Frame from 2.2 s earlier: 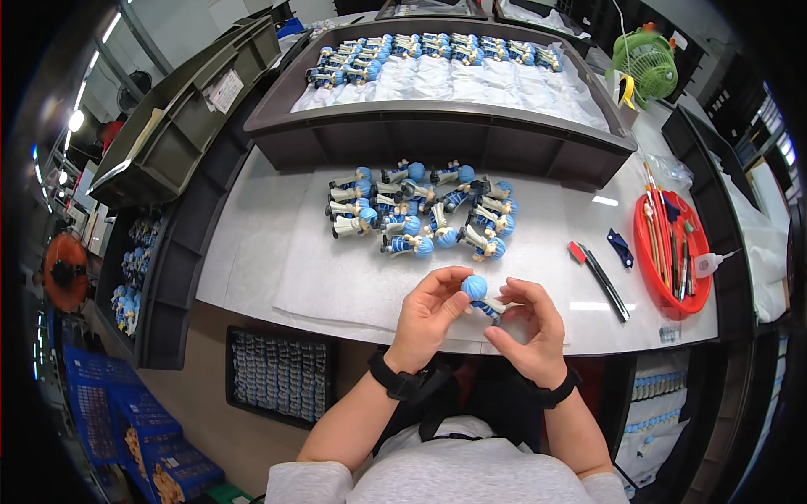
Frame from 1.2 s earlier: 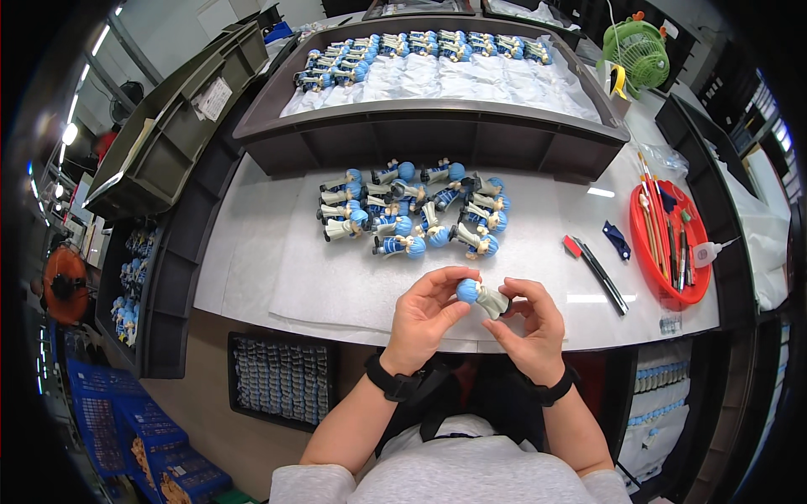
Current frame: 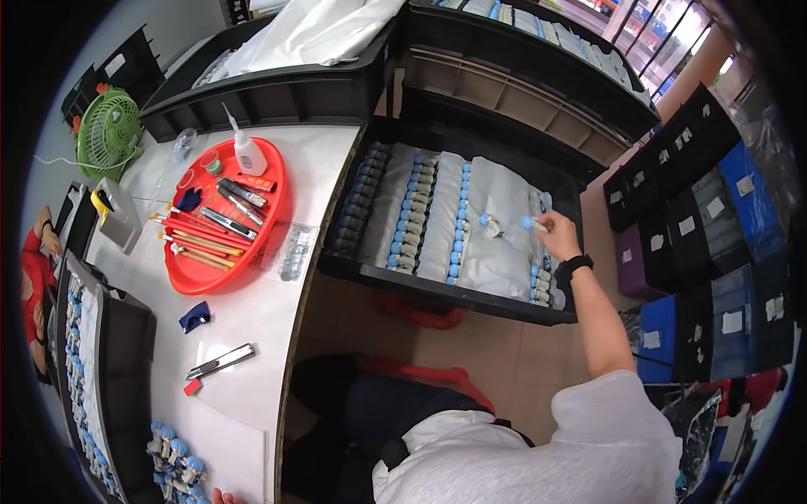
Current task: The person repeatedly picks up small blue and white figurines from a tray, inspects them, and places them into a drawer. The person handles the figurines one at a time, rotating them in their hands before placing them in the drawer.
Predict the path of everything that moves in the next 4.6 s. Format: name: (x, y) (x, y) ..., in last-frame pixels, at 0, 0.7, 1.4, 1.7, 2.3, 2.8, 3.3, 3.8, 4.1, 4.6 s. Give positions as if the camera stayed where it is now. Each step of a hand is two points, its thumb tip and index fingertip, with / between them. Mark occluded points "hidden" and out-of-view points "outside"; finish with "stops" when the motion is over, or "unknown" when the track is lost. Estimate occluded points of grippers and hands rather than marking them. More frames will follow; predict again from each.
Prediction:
blue-haired figurine: (196, 462) (196, 462) (196, 462) (206, 475) outside (228, 487) (227, 487) (228, 484) (228, 480) (230, 487)
left hand: outside/(216, 493) outside/(219, 497) outside (197, 467)/(189, 457) outside/(209, 491) (218, 495)/(209, 477) (223, 496)/(211, 480) (227, 496)/(210, 481) (231, 489)/(218, 474) (235, 495)/(216, 482)
right hand: (537, 232)/(539, 222) (541, 255)/(545, 254) (288, 403)/(274, 396) (235, 472)/(225, 466) (232, 476)/(216, 465) (234, 480)/(218, 468) (244, 484)/(215, 466) (249, 484)/(216, 459) (246, 487)/(215, 459) (244, 490)/(218, 467)

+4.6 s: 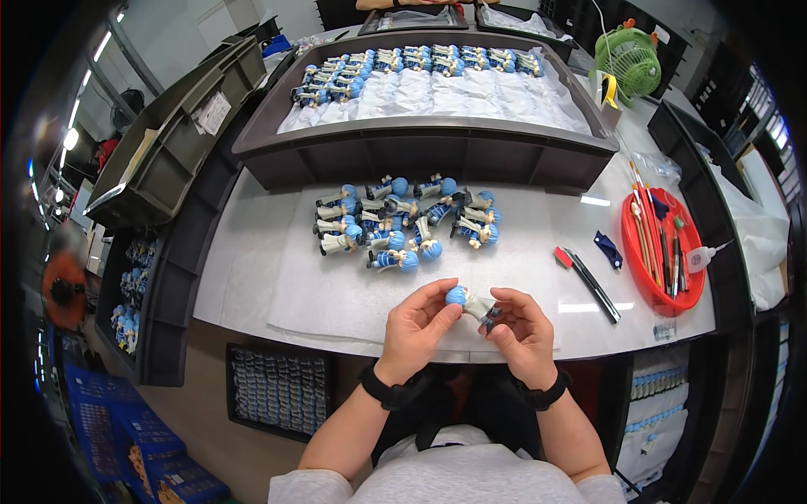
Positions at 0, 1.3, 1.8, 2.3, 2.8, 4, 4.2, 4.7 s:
blue-haired figurine: (473, 306) (630, 488) hidden hidden hidden hidden hidden hidden
blue-haired figurine: (426, 239) (426, 239) (426, 239) (426, 239) hidden (465, 312) (471, 308) (460, 303)
left hand: (458, 310)/(456, 280) (410, 284)/(417, 271) (410, 291)/(411, 272) (463, 336)/(475, 322) (430, 254)/(444, 255) (447, 303)/(453, 283) (456, 312)/(455, 283) (445, 303)/(451, 281)
right hand: (488, 330)/(493, 291) (628, 492)/(629, 490) (616, 490)/(619, 486) (659, 367)/(663, 356) (479, 325)/(478, 311) (486, 332)/(487, 297) (484, 336)/(498, 290) (481, 339)/(498, 291)

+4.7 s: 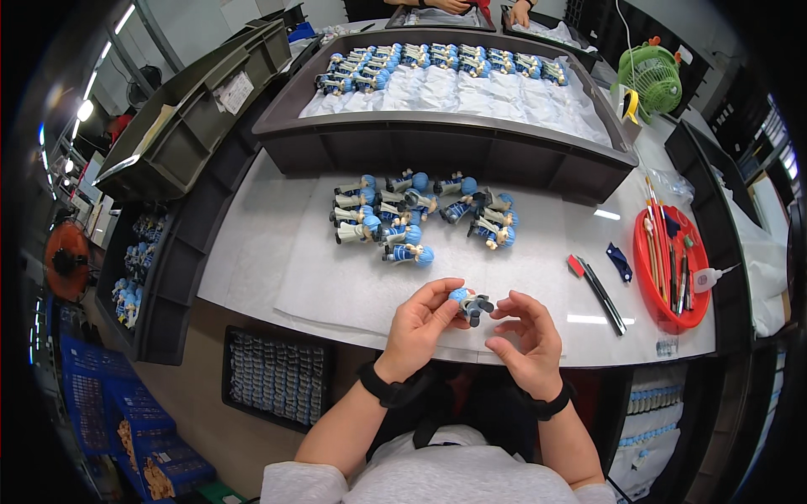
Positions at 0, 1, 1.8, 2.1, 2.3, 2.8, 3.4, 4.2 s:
blue-haired figurine: (470, 304) (472, 322) (632, 497) hidden hidden hidden hidden hidden
blue-haired figurine: (402, 234) (402, 234) (402, 234) (402, 234) (402, 234) (402, 234) (431, 265) (469, 308)
left hand: (456, 302)/(463, 280) (452, 337)/(453, 296) (417, 289)/(422, 272) (421, 291)/(424, 273) (417, 292)/(422, 276) (457, 357)/(469, 339) (436, 273)/(450, 263) (446, 291)/(459, 271)
right hand: (489, 341)/(510, 294) (489, 335)/(489, 314) (624, 502)/(630, 497) (609, 500)/(613, 495) (609, 499)/(611, 495) (679, 405)/(684, 395) (502, 327)/(503, 305) (495, 321)/(484, 297)

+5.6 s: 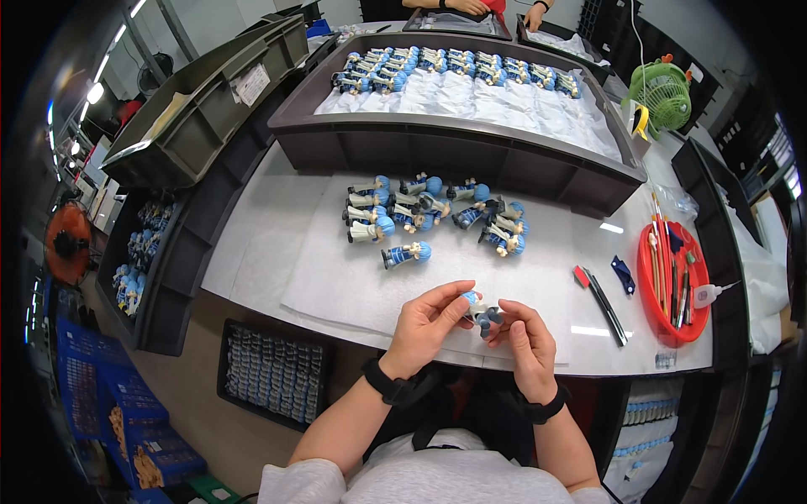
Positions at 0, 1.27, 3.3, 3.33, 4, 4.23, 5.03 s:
blue-haired figurine: (482, 312) (687, 451) hidden hidden hidden hidden hidden
blue-haired figurine: (406, 255) hidden (437, 273) (441, 280) (487, 313) stops
left hand: (465, 302)/(473, 282) (421, 290)/(431, 276) (422, 295)/(432, 259) (436, 304)/(442, 263) (473, 297)/(480, 283) (474, 299)/(478, 288) (472, 308)/(476, 288)
right hand: (515, 325)/(500, 303) (663, 450)/(677, 444) (526, 349)/(528, 324) (515, 344)/(517, 318) (503, 333)/(503, 307) (512, 329)/(506, 306) (492, 340)/(516, 302)

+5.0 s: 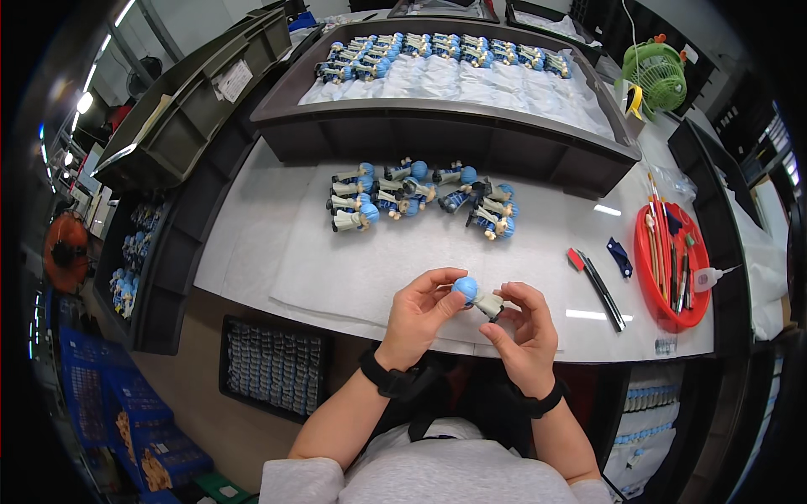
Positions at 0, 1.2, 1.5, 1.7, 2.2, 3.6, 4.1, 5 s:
left hand: (462, 294)/(465, 273) (464, 304)/(465, 271) (463, 307)/(466, 275) (460, 294)/(467, 272) (458, 286)/(468, 270) (475, 311)/(471, 277) stops
right hand: (484, 327)/(508, 286) (473, 342)/(502, 291) (475, 335)/(497, 293) (471, 344)/(497, 293) (470, 347)/(495, 293) (482, 333)/(492, 298) (485, 332)/(496, 297) (494, 324)/(496, 292)

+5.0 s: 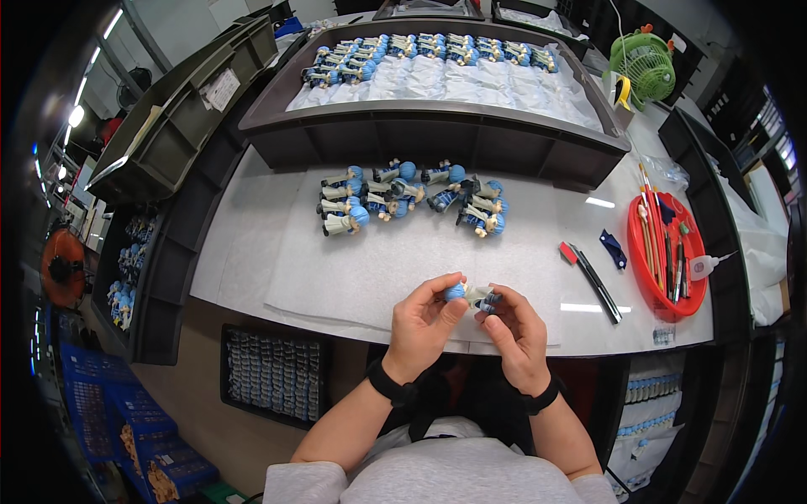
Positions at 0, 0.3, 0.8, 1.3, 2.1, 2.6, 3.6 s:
blue-haired figurine: (472, 297) (474, 301) (473, 302) (470, 302) (472, 303) (461, 296) (456, 291)
left hand: (467, 304)/(462, 278) (467, 312)/(465, 282) (466, 306)/(464, 277) (474, 300)/(468, 280) (468, 298)/(465, 280) (456, 304)/(447, 277) (460, 293)/(450, 266)
right hand: (487, 321)/(489, 289) (482, 321)/(492, 290) (481, 324)/(490, 289) (469, 334)/(486, 291) (472, 328)/(486, 286) (470, 333)/(485, 282) (700, 269)/(706, 263)

